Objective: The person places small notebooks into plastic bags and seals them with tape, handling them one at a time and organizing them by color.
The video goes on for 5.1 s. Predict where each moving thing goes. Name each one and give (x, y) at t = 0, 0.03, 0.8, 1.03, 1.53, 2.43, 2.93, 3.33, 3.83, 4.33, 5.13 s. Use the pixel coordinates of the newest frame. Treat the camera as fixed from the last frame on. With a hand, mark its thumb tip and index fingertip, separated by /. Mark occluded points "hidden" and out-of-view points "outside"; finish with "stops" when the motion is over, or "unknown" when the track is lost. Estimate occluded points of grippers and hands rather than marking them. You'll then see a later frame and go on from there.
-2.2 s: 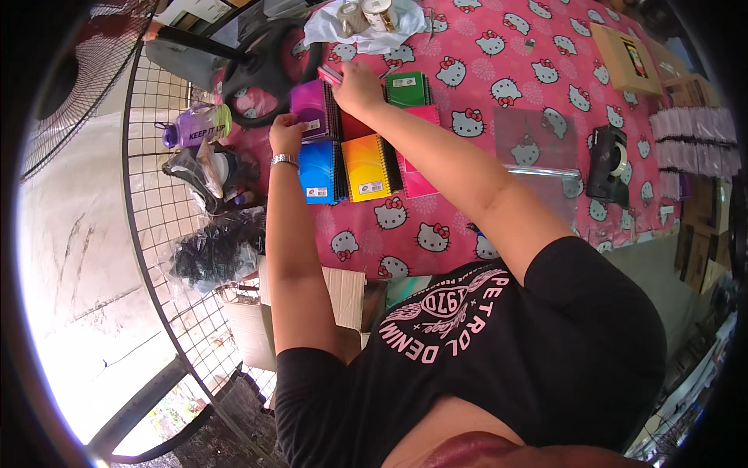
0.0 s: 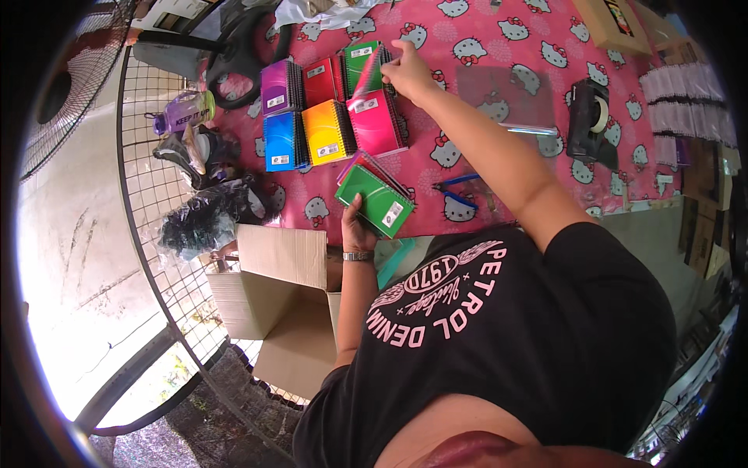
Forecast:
stack of small spiral notebooks: (374, 197) (368, 198) (319, 198) (325, 196) (312, 201) (436, 207) (522, 148) (526, 153) (519, 148) (519, 149) (528, 121)
pink spiral notebook: (366, 77) (358, 81) (325, 191) (331, 196) hidden hidden hidden hidden hidden hidden hidden
yellow spiral notebook: (326, 132) (326, 132) (326, 132) (328, 128) (322, 203) hidden hidden hidden hidden hidden hidden
left hand: (358, 195)/(365, 182) (352, 196)/(359, 185) (306, 197)/(326, 179) (319, 199)/(329, 189) (300, 202)/(317, 186) (378, 168)/(397, 151) (489, 168)/(484, 131) (494, 172)/(491, 132) (486, 171)/(485, 138) (484, 170)/(487, 139) (486, 120)/(486, 118)
right hand: (382, 68)/(397, 45) (376, 74)/(388, 48) (338, 187)/(329, 172) (333, 116)/(334, 96) (292, 129)/(284, 106) (385, 199)/(365, 169) (500, 168)/(513, 128) (505, 171)/(516, 133) (502, 169)/(517, 131) (513, 169)/(520, 132) (523, 130)/(536, 128)

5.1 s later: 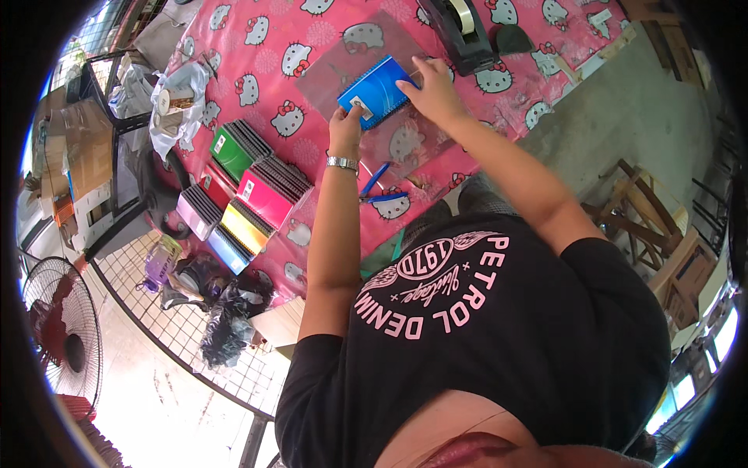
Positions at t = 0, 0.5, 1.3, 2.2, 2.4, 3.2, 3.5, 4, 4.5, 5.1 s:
clear plastic wrapper: (380, 96) (387, 113) (380, 113) (377, 92) (378, 89) (385, 81) (385, 79) (378, 84) stops
left hand: (359, 107)/(360, 103) (368, 168)/(356, 160) (344, 139)/(343, 135) (414, 127)/(396, 101) (393, 115)/(383, 93) (370, 97)/(368, 90) (374, 102)/(370, 92) (380, 108)/(365, 86) (384, 115)/(371, 89) (382, 115)/(371, 89)
right hand: (395, 91)/(410, 75) (404, 172)/(404, 163) (413, 105)/(404, 94) (346, 50)/(342, 47) (350, 51)/(341, 50) (390, 143)/(385, 113) (374, 144)/(369, 105) (480, 56)/(479, 53) (419, 60)/(422, 65) (488, 91)/(489, 99)

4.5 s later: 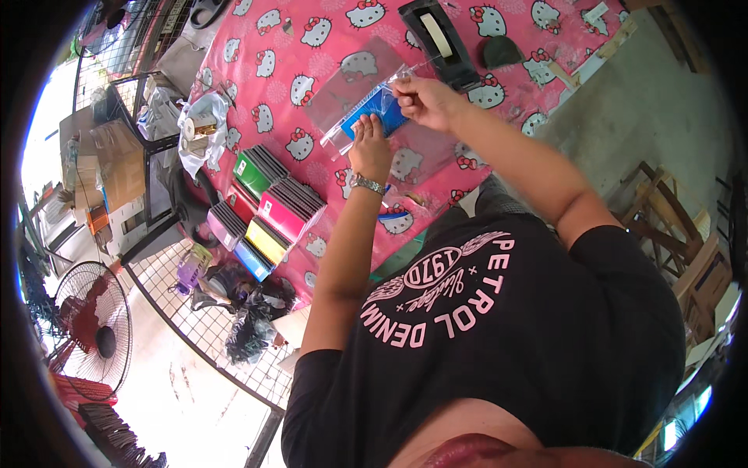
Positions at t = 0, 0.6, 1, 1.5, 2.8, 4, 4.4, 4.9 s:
stack of small spiral notebooks: (374, 115) (373, 118) (376, 119) (371, 123) (392, 158) (395, 155) (386, 150) (393, 153)
clear plastic wrapper: (372, 112) (374, 114) (374, 116) (370, 122) (391, 152) (393, 151) (386, 148) (392, 153)
left hand: (383, 139)/(369, 116) (382, 140)/(369, 117) (387, 142)/(377, 123) (388, 141)/(369, 118) (359, 169)/(358, 143) (388, 183)/(392, 164) (387, 164)/(382, 157) (382, 160)/(374, 143)
right hand: (403, 88)/(406, 92) (477, 108)/(480, 116) (359, 131)/(362, 126) (387, 118)/(381, 100) (411, 139)/(394, 127) (416, 171)/(406, 158) (393, 150)/(402, 146) (457, 71)/(459, 75)

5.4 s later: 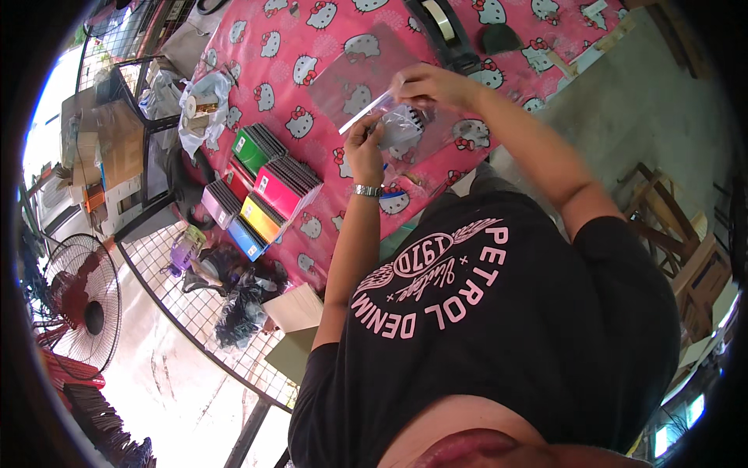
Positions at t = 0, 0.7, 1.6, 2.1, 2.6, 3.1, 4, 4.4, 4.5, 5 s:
stack of small spiral notebooks: (399, 126) (384, 137) (387, 135) (395, 135) (388, 129) (388, 128) (390, 124) (397, 122) (394, 128) (394, 131)
clear plastic wrapper: (399, 125) (381, 139) (387, 135) (395, 134) (389, 128) (388, 128) (391, 124) (397, 122) (395, 127) (394, 131)
left hand: (381, 127)/(379, 117) (383, 161)/(384, 149) (342, 148)/(344, 138) (376, 135)/(379, 119) (378, 129)/(374, 119) (380, 148)/(380, 136) (378, 135)/(370, 115) (382, 128)/(377, 115) (381, 129)/(376, 116) (384, 134)/(374, 115)
right hand: (400, 101)/(405, 104) (383, 148)/(355, 125) (415, 105)/(401, 89) (404, 126)/(390, 109) (401, 123)/(391, 114) (405, 141)/(403, 133) (466, 52)/(467, 56) (443, 96)/(450, 102) (399, 107)/(415, 105) (401, 107)/(416, 102)

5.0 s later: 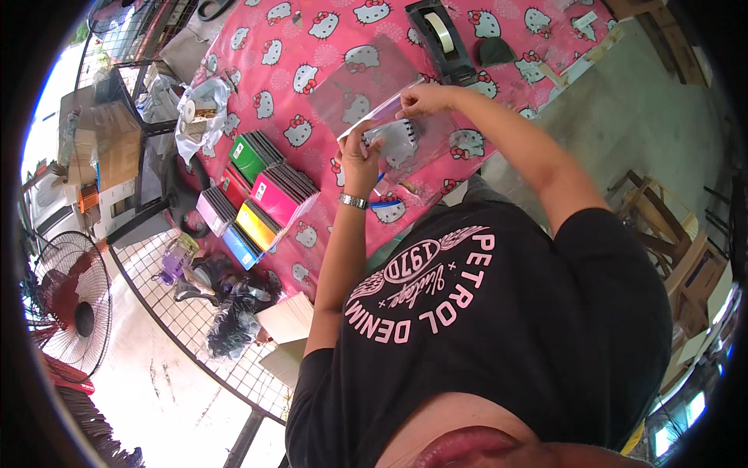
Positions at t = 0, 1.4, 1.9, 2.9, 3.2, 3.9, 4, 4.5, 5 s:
stack of small spiral notebooks: (392, 140) (394, 140) (400, 131) outside outside stops
clear plastic wrapper: (392, 140) (394, 140) (401, 133) outside outside hidden hidden hidden hidden
stack of small spiral notebooks: hidden hidden hidden hidden hidden (214, 205) (216, 213) (218, 204) (233, 212)
red spiral notebook: hidden hidden hidden hidden hidden (231, 188) (233, 195) (233, 186) (227, 210)
left hand: (382, 143)/(373, 124) (402, 168)/(385, 138) (403, 145)/(391, 101) (375, 162)/(370, 151) (350, 176)/(346, 165) (209, 221)/(207, 221) (210, 219)/(207, 220) (215, 216)/(213, 211) (235, 238)/(235, 221)
right hand: (399, 117)/(413, 113) (373, 134)/(382, 115) (413, 147)/(406, 112) outside outside (234, 177)/(238, 170) (234, 181)/(241, 175) (224, 175)/(229, 162) (231, 247)/(228, 242)

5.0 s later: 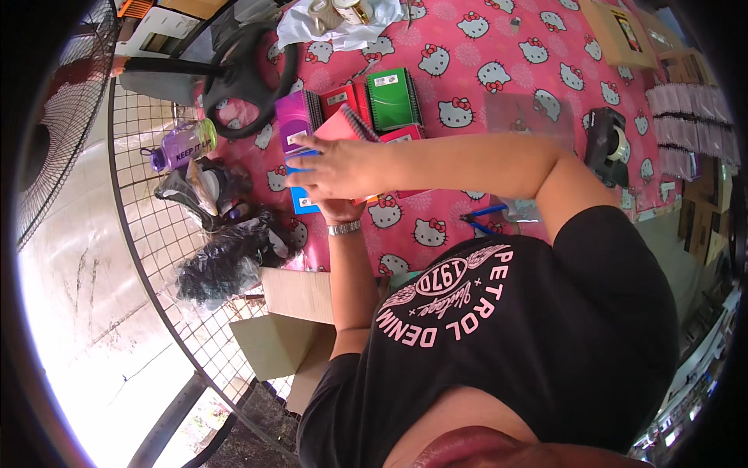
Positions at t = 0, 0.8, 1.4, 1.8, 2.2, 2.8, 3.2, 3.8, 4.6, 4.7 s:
stack of small spiral notebooks: (345, 136) (425, 237) (405, 231) (404, 239) (384, 233) (389, 237) (386, 249) (417, 247) (526, 183) (527, 187)
red spiral notebook: (342, 129) (382, 170) (407, 198) (397, 199) (385, 199) (392, 207) hidden hidden hidden hidden
pink spiral notebook: (402, 136) (402, 136) (400, 137) (392, 194) (378, 237) (384, 239) hidden hidden hidden hidden
yellow spiral notebook: (353, 169) (353, 169) (353, 169) (353, 169) (355, 165) (348, 147) (381, 252) (439, 253) hidden hidden
left hand: (319, 166)/(326, 145) (362, 225)/(397, 202) (386, 225)/(385, 215) (357, 241)/(383, 217) (369, 238)/(374, 226) (367, 236)/(378, 223) (349, 245)/(364, 226) (383, 240)/(409, 223) (521, 201)/(519, 164) (521, 202)/(519, 165)
right hand: (321, 176)/(318, 167) (410, 223)/(387, 227) (412, 124)/(415, 113) (403, 170)/(401, 152) (365, 150)/(369, 130) (340, 127)/(328, 109) (326, 265)/(316, 270) (385, 238)/(374, 238) (535, 198)/(544, 164) (531, 201)/(541, 168)

